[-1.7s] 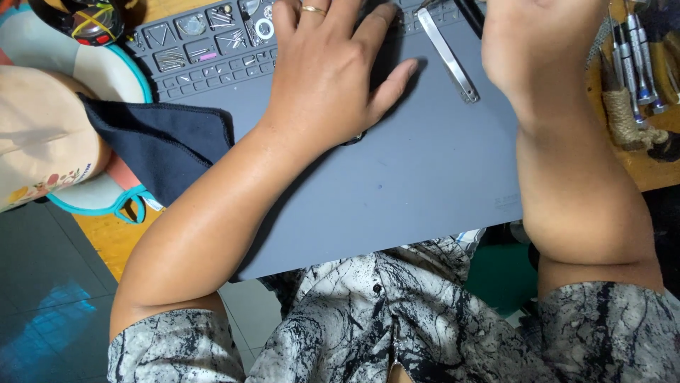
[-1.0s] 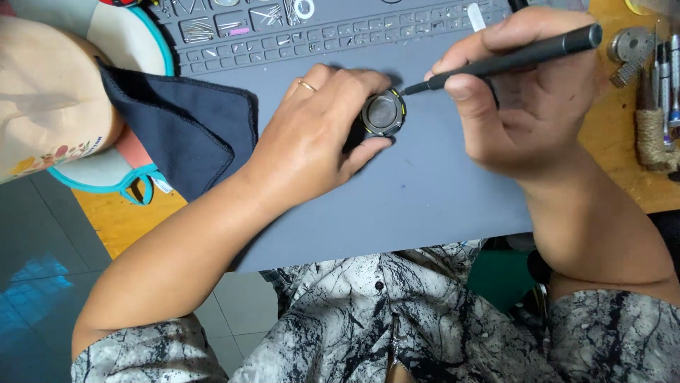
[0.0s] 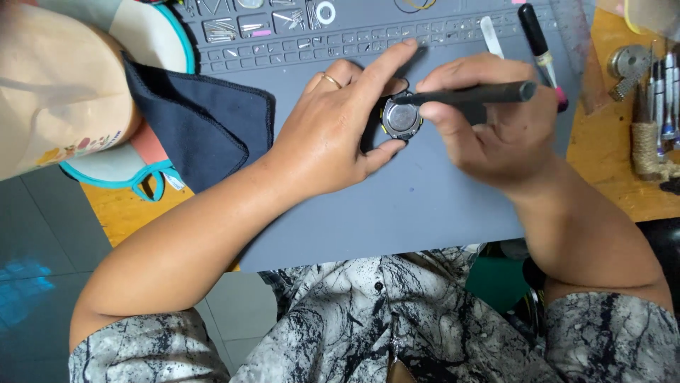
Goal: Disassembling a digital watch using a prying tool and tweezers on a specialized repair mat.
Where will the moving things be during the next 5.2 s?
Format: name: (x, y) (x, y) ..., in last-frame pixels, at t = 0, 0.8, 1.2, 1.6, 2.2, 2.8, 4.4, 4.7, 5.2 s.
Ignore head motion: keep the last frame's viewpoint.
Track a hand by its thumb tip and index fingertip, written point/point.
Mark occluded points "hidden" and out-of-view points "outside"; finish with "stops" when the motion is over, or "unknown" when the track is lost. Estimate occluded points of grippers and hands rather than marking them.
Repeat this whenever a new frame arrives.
black precision screwdriver: (465, 95) (447, 84) (451, 86) (456, 93) (463, 70) (473, 65) hidden hidden hidden
black and yellow digital watch body: (402, 117) (403, 122) (404, 122) (403, 123) (404, 122) (406, 121) (430, 117) stops
silver watch case back: (402, 117) (403, 122) (405, 122) (403, 123) (404, 122) (406, 120) (426, 117) stops
left hand: (397, 150)/(408, 48) (400, 153)/(402, 36) (400, 152)/(401, 34) (400, 154)/(404, 37) (401, 154)/(402, 38) (403, 153)/(404, 38) (459, 128)/(450, 47) (499, 114)/(485, 28) (484, 98)/(477, 26)
right hand: (428, 108)/(449, 79) (431, 102)/(436, 49) (418, 108)/(434, 53) (417, 106)/(436, 69) (429, 104)/(454, 33) (445, 91)/(472, 14) unknown

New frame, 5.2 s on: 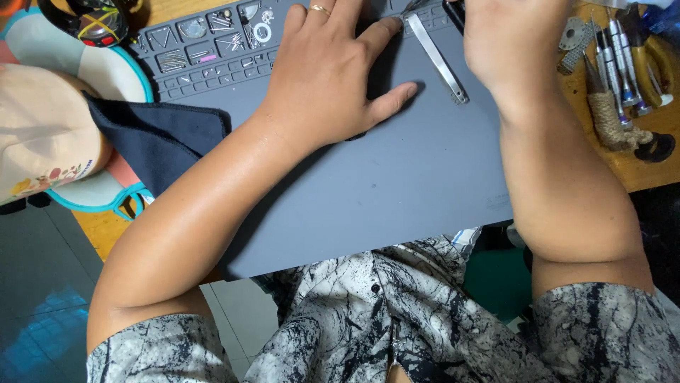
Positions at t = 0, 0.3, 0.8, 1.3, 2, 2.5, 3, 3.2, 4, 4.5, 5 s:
black precision screwdriver: hidden hidden (410, 65) (417, 77) (407, 73) (392, 89) (390, 83) (391, 67) (394, 70) (398, 43) (399, 38)
left hand: (413, 89)/(393, 23) (383, 90)/(383, 34) (343, 146)/(335, 84) (336, 129)/(335, 108) (342, 134)/(329, 114) (343, 135)/(328, 113) stops

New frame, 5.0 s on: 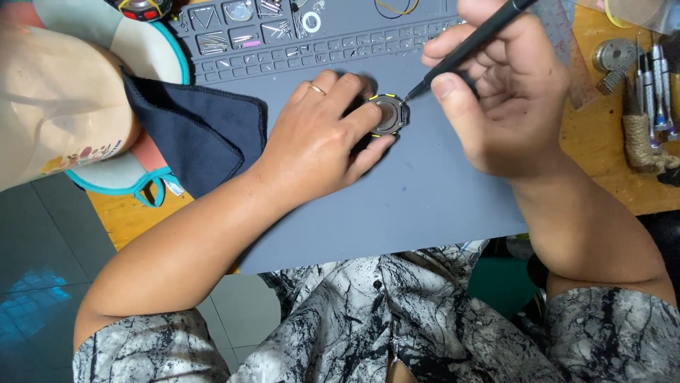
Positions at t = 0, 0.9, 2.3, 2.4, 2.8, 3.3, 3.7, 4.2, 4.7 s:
black precision screwdriver: (474, 43) (469, 41) hidden hidden hidden hidden (490, 63) (486, 65) (467, 102)
left hand: (391, 140)/(377, 116) (391, 138)/(375, 115) (473, 91)/(465, 21) (475, 93)/(464, 22) (464, 90)/(455, 24) (389, 143)/(415, 81) (390, 123)/(386, 99) stops
right hand: (441, 76)/(462, 10) (459, 44)/(469, 30) unknown

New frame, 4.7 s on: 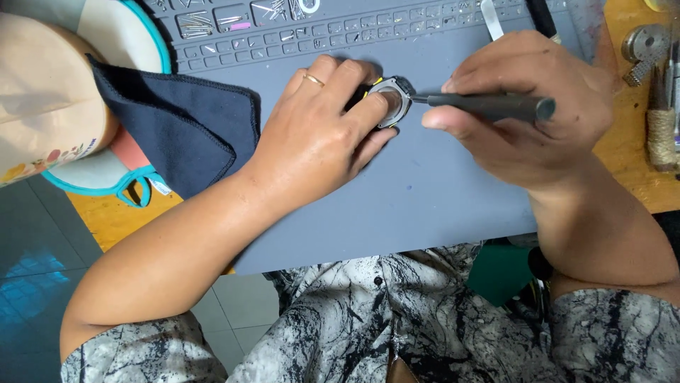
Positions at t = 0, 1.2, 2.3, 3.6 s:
black precision screwdriver: (483, 104) (502, 58) (494, 62) (518, 54)
right hand: (433, 120)/(461, 86) (478, 86)/outside (461, 73)/(490, 18) (476, 69)/(508, 7)

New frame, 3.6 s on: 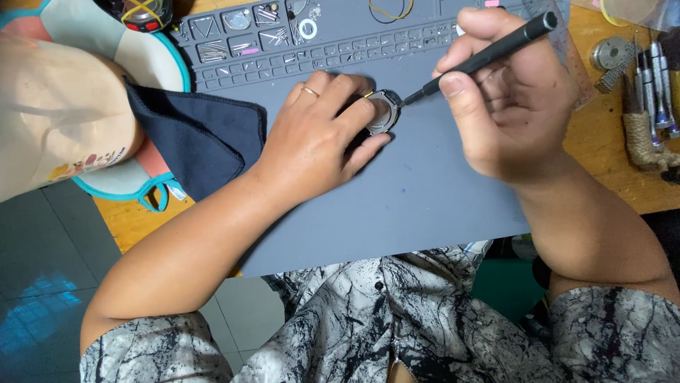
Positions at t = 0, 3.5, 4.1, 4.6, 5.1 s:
black precision screwdriver: (480, 61) (479, 34) (482, 30) (475, 40) (468, 47)
black and yellow digital watch body: (379, 112) (377, 111) (371, 112) (363, 123) (363, 123)
silver watch case back: (378, 112) (374, 112) (367, 114) (327, 107) (288, 100)
left hand: (389, 137)/(378, 108) (387, 133)/(384, 87) (365, 135)/(373, 97) (355, 104)/(366, 93) (275, 94)/(276, 79)
right hand: (448, 75)/(467, 22) (491, 19)/outside (487, 18)/outside (482, 17)/(492, 12) (473, 23)/(490, 15)

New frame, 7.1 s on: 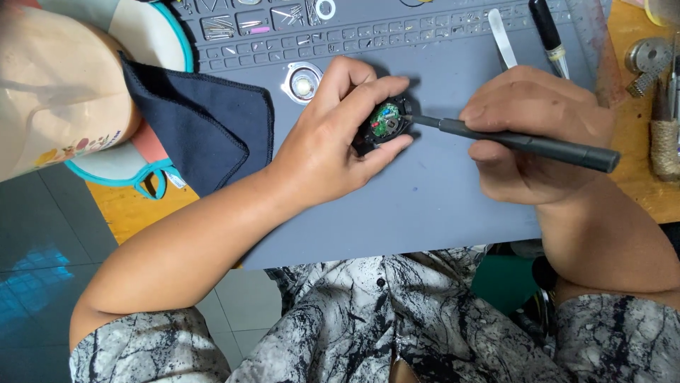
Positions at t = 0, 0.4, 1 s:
black precision screwdriver: (512, 139) (532, 111) (514, 129)
black and yellow digital watch body: (387, 120) (398, 128) (404, 124)
left hand: (409, 141)/(403, 82) (413, 140)/(414, 102) (415, 157)/(395, 146)
right hand: (480, 151)/(476, 120) (506, 122)/(490, 98) (497, 138)/(474, 121)

